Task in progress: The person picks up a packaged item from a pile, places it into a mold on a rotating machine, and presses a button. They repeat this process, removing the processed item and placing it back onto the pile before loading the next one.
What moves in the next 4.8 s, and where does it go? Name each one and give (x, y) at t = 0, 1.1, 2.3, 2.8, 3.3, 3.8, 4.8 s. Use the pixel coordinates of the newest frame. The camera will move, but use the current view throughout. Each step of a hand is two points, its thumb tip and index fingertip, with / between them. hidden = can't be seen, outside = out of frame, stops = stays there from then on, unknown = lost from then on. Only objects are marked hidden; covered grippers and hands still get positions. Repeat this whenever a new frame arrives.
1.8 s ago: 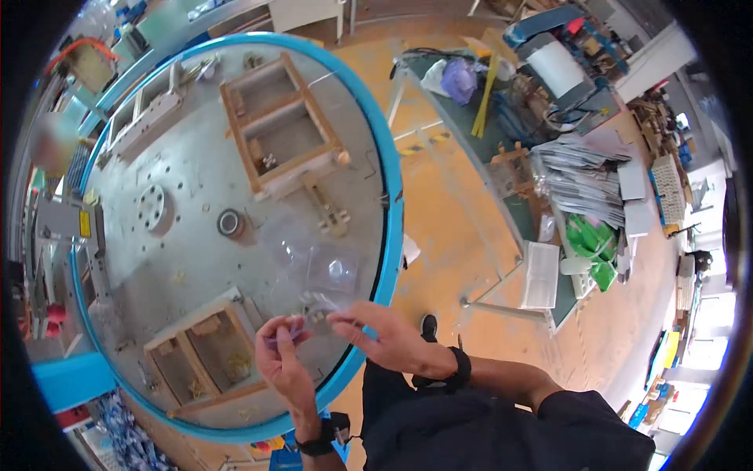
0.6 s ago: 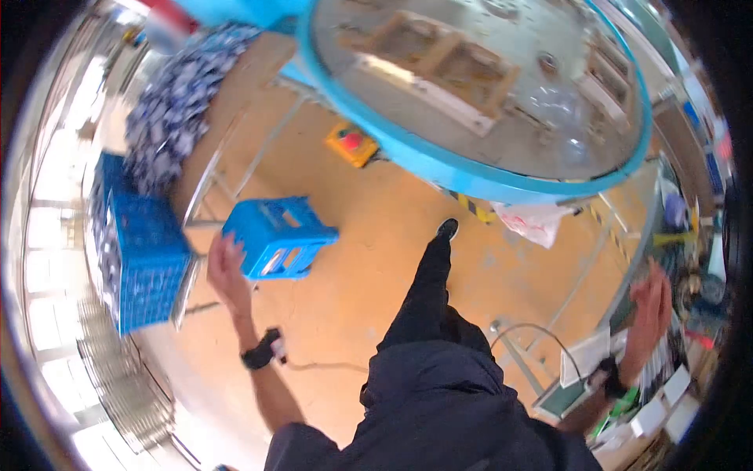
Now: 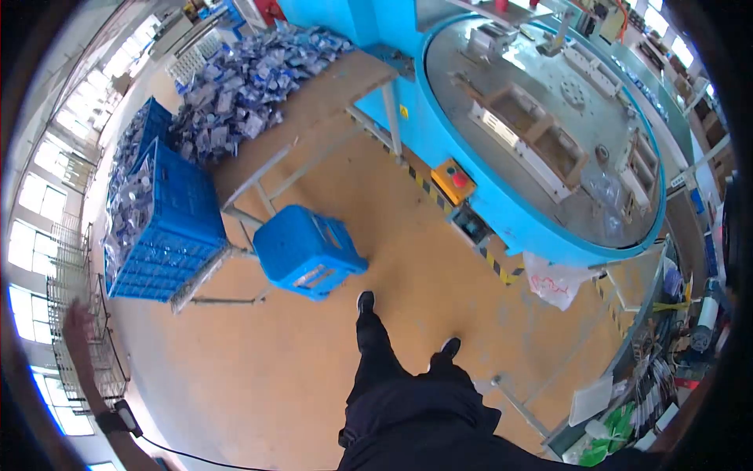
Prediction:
clear blister pack with blue and white card: hidden hidden hidden (302, 75) (371, 38) (454, 70) (437, 36)
left hand: (84, 305)/(82, 293) (302, 85)/(313, 78) (278, 135)/(275, 133) (293, 85)/(300, 77) (356, 35)/(366, 36) (443, 71)/(445, 68) (428, 27)/(436, 35)
right hand: (706, 263)/(705, 231) (398, 132)/(383, 147) (346, 74)/(340, 82) (306, 66)/(313, 69) (376, 41)/(384, 38) (493, 90)/(497, 93) (446, 39)/(448, 43)

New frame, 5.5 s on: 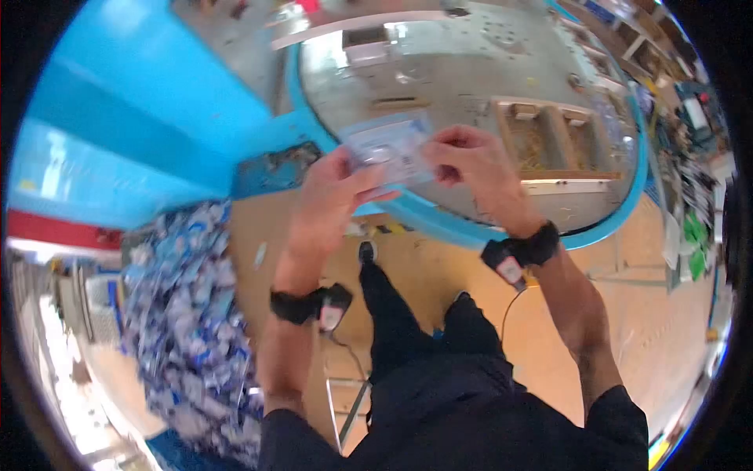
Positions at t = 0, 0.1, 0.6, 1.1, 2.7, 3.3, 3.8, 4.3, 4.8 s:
clear blister pack with blue and white card: (388, 151) (397, 165) (396, 174) (408, 181) (375, 155) (377, 31) (371, 25) (365, 19) (360, 14)
left hand: (379, 166)/(384, 142) (386, 181)/(390, 154) (382, 198)/(387, 160) (392, 205)/(395, 174) (367, 168)/(370, 156) (342, 277)/(346, 268) unknown
right hand: (428, 147)/(430, 152) (441, 156)/(443, 159) (442, 171)/(443, 170) (444, 180)/(449, 183) (402, 149)/(403, 149) (396, 31)/(397, 31) unknown

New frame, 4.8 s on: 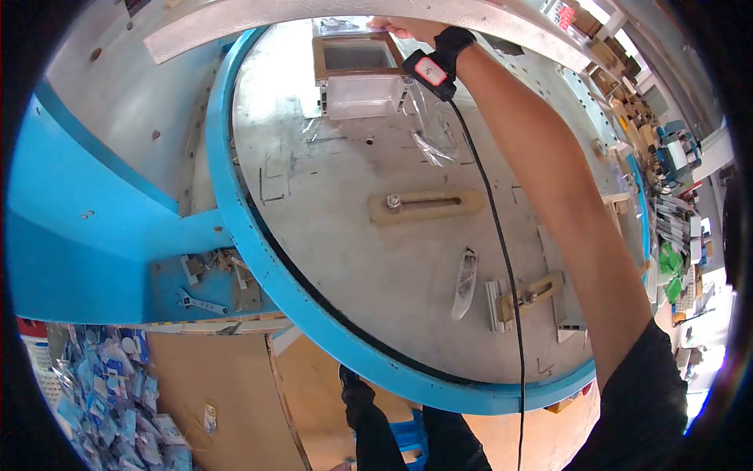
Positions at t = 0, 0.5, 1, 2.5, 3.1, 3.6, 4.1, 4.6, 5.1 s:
clear blister pack with blue and white card: hidden hidden hidden hidden hidden (595, 464) (355, 405) (357, 51) (358, 52)
left hand: outside/(343, 468) outside/(349, 466) outside unknown
right hand: (376, 15)/(371, 13) (380, 20)/(373, 21) (440, 74)/(432, 56) unknown

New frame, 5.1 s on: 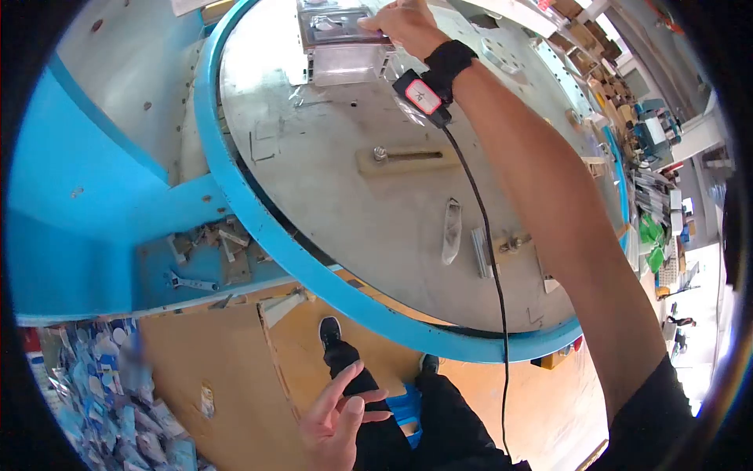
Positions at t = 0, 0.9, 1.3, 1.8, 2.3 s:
clear blister pack with blue and white card: (341, 26) (342, 26) (406, 23) hidden hidden
left hand: (357, 399)/(353, 370) (394, 404)/(388, 378) (502, 437)/(498, 411) (657, 412)/(649, 404) (674, 352)/(668, 347)
right hand: (364, 22)/(373, 30) (362, 23)/(371, 28) (438, 74)/(429, 84) (701, 346)/(699, 344) (675, 380)/(674, 379)

